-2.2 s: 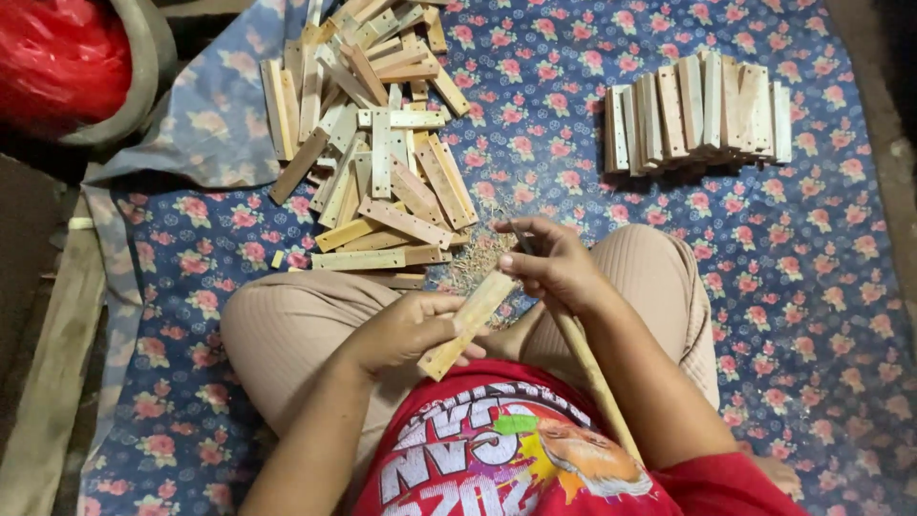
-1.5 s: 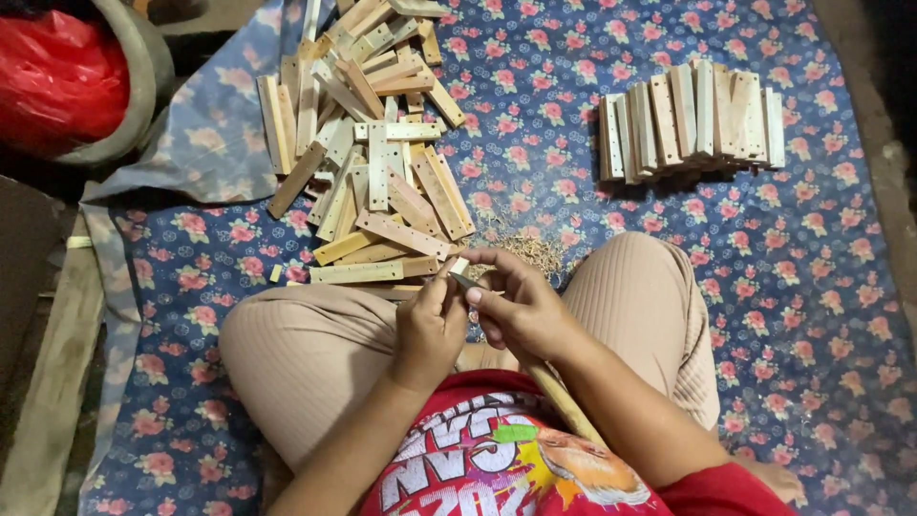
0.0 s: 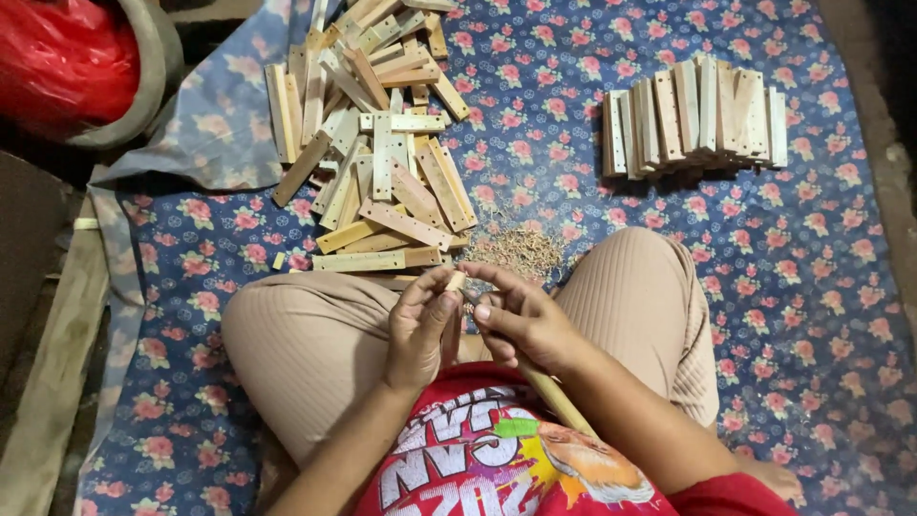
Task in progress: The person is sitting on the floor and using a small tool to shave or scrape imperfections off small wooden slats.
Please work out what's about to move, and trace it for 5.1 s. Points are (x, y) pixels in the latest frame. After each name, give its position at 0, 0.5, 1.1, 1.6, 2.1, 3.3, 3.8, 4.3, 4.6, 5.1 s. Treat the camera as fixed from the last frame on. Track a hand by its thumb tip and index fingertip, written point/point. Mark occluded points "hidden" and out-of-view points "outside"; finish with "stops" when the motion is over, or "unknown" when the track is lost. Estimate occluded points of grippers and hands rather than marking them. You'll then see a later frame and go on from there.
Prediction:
carving knife with long wooden handle: (539, 380) (556, 378) (547, 367) (543, 371) (541, 375) (653, 279) (682, 264) (613, 281) (590, 299) (533, 373)
tan wooden slat with holes: (451, 315) (465, 323) (461, 310) (453, 312) (448, 305) (659, 142) (673, 119) stops
yellowish wooden slat with holes: (449, 95) (449, 95) (449, 95) (449, 95) (449, 95) (449, 95) (449, 95) (465, 139) (450, 160) (440, 288)
left hand: (453, 294)/(451, 271) (463, 297)/(461, 282) (463, 293)/(458, 278) (469, 284)/(473, 279) (463, 289)/(466, 296) (638, 156)/(620, 148) (589, 126)/(594, 106) (457, 160)/(454, 147) (459, 178)/(450, 162) (453, 305)/(451, 283)
right hand: (481, 310)/(470, 266) (494, 289)/(473, 264) (489, 286)/(475, 265) (485, 295)/(468, 262) (487, 302)/(466, 269) (655, 194)/(670, 182) (684, 195)/(672, 174) (605, 217)/(580, 206) (573, 237)/(553, 222) (462, 301)/(452, 257)

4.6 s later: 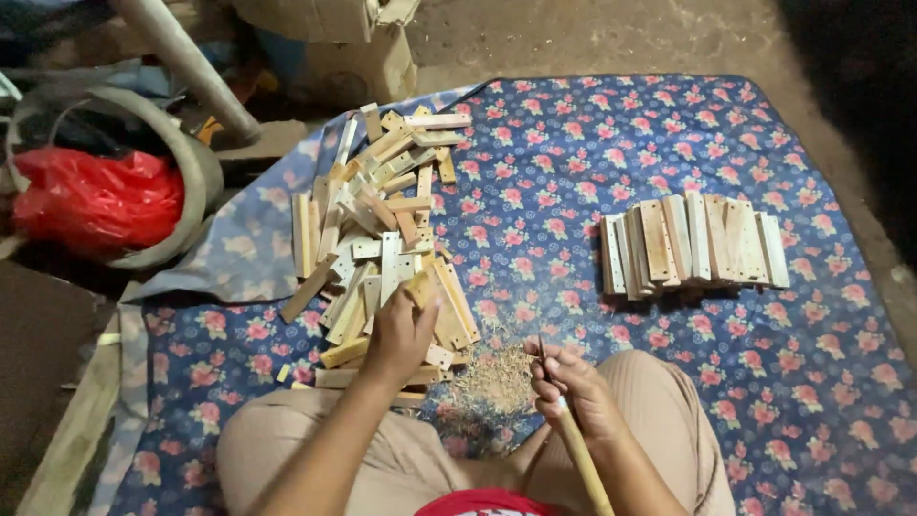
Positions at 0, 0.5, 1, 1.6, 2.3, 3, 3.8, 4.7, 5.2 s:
carving knife with long wooden handle: (570, 433) outside (529, 488) outside (533, 500) outside outside (523, 514) outside
yellowish wooden slat with holes: (420, 298) (396, 445) (409, 470) (405, 478) (409, 512) (403, 497) (419, 480) (406, 496) (397, 493)
left hand: (436, 303)/(428, 287) (424, 441)/(423, 416) (440, 441)/(438, 433) (431, 417)/(438, 404) (422, 441)/(421, 410) (447, 451)/(419, 426) (462, 460)/(430, 429) (410, 421)/(437, 424) (426, 429)/(434, 433)
right hand: (550, 364)/(531, 346) (431, 440)/(424, 388) (475, 391)/(458, 366) (450, 431)/(438, 393) (479, 403)/(464, 376) (441, 463)/(426, 407) (447, 452)/(433, 401) (471, 422)/(454, 384) (449, 444)/(431, 408)

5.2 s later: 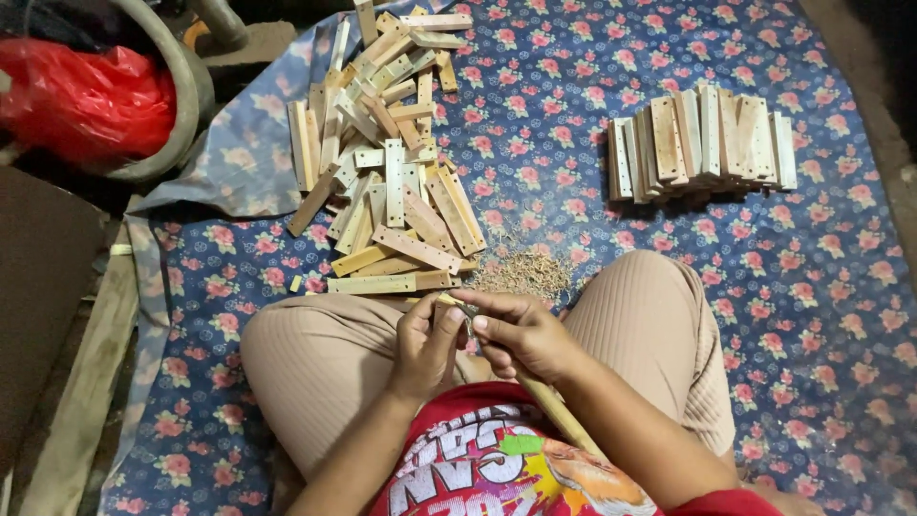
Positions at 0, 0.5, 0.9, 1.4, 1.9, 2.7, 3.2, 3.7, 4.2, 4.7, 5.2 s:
carving knife with long wooden handle: (539, 391) (550, 397) (568, 372) (564, 372) (552, 391) (548, 389) (539, 384) (538, 391) (547, 402) (544, 404) (565, 377)
yellowish wooden slat with holes: (447, 334) (461, 348) (432, 315) (479, 376) (460, 302) (451, 327) (445, 337) (447, 340) (453, 341) (457, 338) (460, 344)
left hand: (460, 306)/(467, 313) (462, 299)/(470, 333) (366, 297)/(391, 317) (488, 340)/(497, 331) (467, 306)/(466, 266) (462, 299)/(466, 287) (456, 299)/(459, 305) (452, 315)/(450, 300) (449, 314)/(453, 304) (462, 315)/(458, 303) (467, 329)/(468, 318)
right hand: (481, 324)/(462, 293) (487, 324)/(470, 298) (522, 279)/(504, 273) (489, 275)/(477, 257) (480, 307)/(474, 262) (488, 311)/(470, 272) (481, 311)/(461, 286) (480, 319)/(463, 283) (479, 326)/(460, 288) (481, 328)/(464, 284) (514, 289)/(496, 266)

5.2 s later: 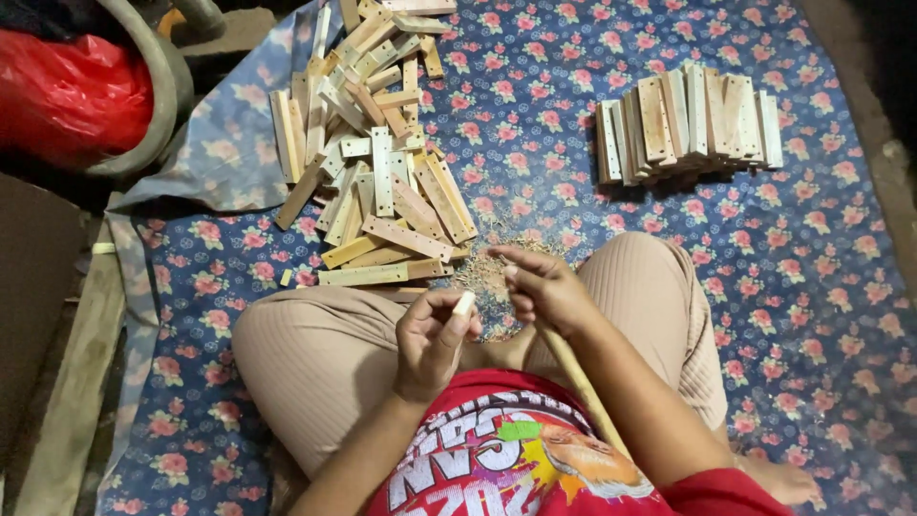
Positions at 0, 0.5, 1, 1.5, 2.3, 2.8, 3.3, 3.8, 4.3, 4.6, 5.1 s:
carving knife with long wooden handle: (565, 358) (538, 377) (542, 372) (538, 376) (545, 382) (590, 364) (667, 258) (675, 233) (654, 231) (649, 232) (645, 238)
yellowish wooden slat with holes: (458, 327) (447, 318) (444, 319) (447, 333) (460, 317) (484, 242) (661, 129) (675, 110) stops
loose heap of wooden slats: (370, 145) (370, 145) (370, 145) (370, 145) (370, 145) (370, 145) (370, 145) (370, 145) (380, 119) (389, 143) (387, 139)
left hand: (466, 311)/(466, 300) (457, 288)/(471, 290) (449, 292)/(461, 303) (445, 297)/(447, 283) (468, 297)/(461, 282) (448, 205)/(470, 203) (663, 139)/(642, 135) (587, 73)/(574, 46) (454, 27)/(431, 2) (446, 74)/(428, 63) (439, 82)/(431, 68)
right hand: (512, 271)/(493, 248) (476, 305)/(458, 271) (485, 294)/(465, 271) (481, 306)/(463, 271) (480, 305)/(466, 266) (534, 284)/(529, 259) (692, 166)/(702, 157) (660, 174)/(645, 160) (635, 191)/(625, 181) (629, 188)/(620, 178) (625, 185)/(618, 173)

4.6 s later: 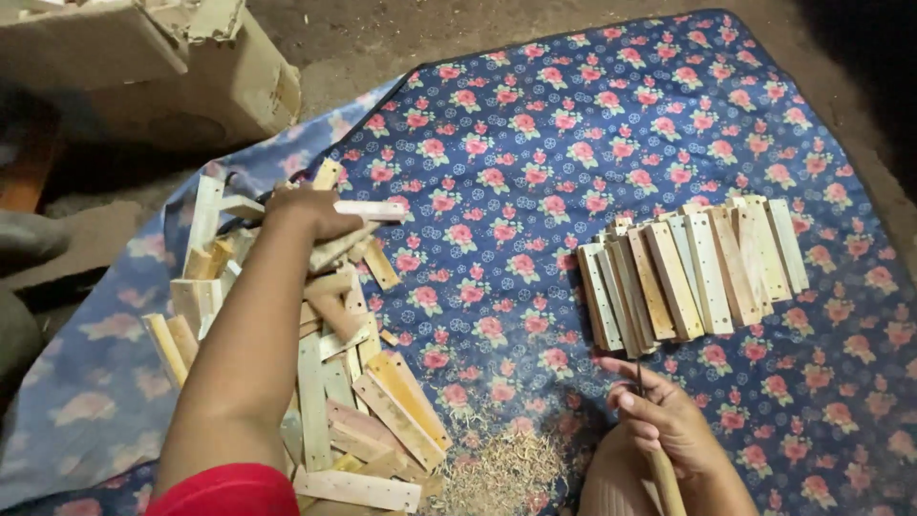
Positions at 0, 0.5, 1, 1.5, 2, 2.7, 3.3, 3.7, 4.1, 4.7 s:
carving knife with long wooden handle: (661, 467) (656, 478) (647, 463) (651, 471) outside outside outside outside outside outside
pinkish wooden slat with holes: (358, 490) (358, 490) (358, 490) (358, 490) (358, 490) outside outside outside outside outside
loose heap of wooden slats: (294, 337) (279, 379) (285, 359) (270, 379) (261, 499) outside stops
left hand: (357, 227)/(332, 206) (343, 270)/(332, 233) (268, 189)/(262, 185) (325, 304)/(339, 299) outside/(415, 493) outside outside outside outside outside
right hand: (623, 395)/(606, 359) (618, 395)/(604, 356) (607, 382)/(596, 347) (611, 381)/(600, 346) (602, 471)/(581, 419) outside outside outside outside outside

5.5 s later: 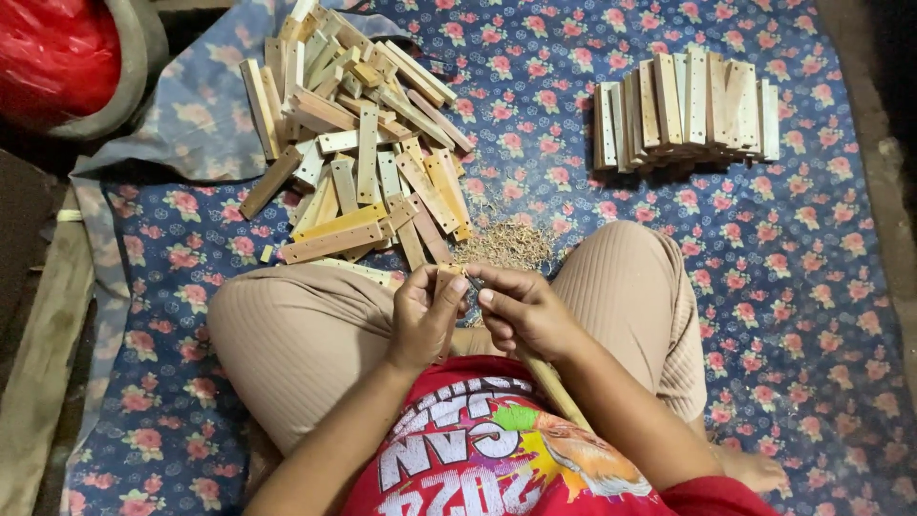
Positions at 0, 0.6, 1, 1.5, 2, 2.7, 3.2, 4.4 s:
carving knife with long wooden handle: (542, 373) (556, 356) (538, 375) (556, 355) (538, 378) (549, 370) (551, 364) (562, 360)
pinkish wooden slat with holes: (447, 305) (450, 328) (452, 306) (454, 316) (444, 310) (435, 293) (449, 339) (468, 291)
left hand: (463, 279)/(459, 282) (462, 294)/(444, 279) (460, 286)/(451, 271) (445, 279)/(457, 272) (459, 279)/(465, 287) (374, 267)/(404, 292) (490, 293)/(490, 298) (487, 284)/(482, 295)
right hand: (488, 297)/(469, 271) (512, 271)/(498, 247) (476, 297)/(463, 257) (513, 268)/(497, 239) (478, 302)/(463, 269) (498, 282)/(483, 277) (480, 261)/(474, 236) (513, 263)/(498, 243)

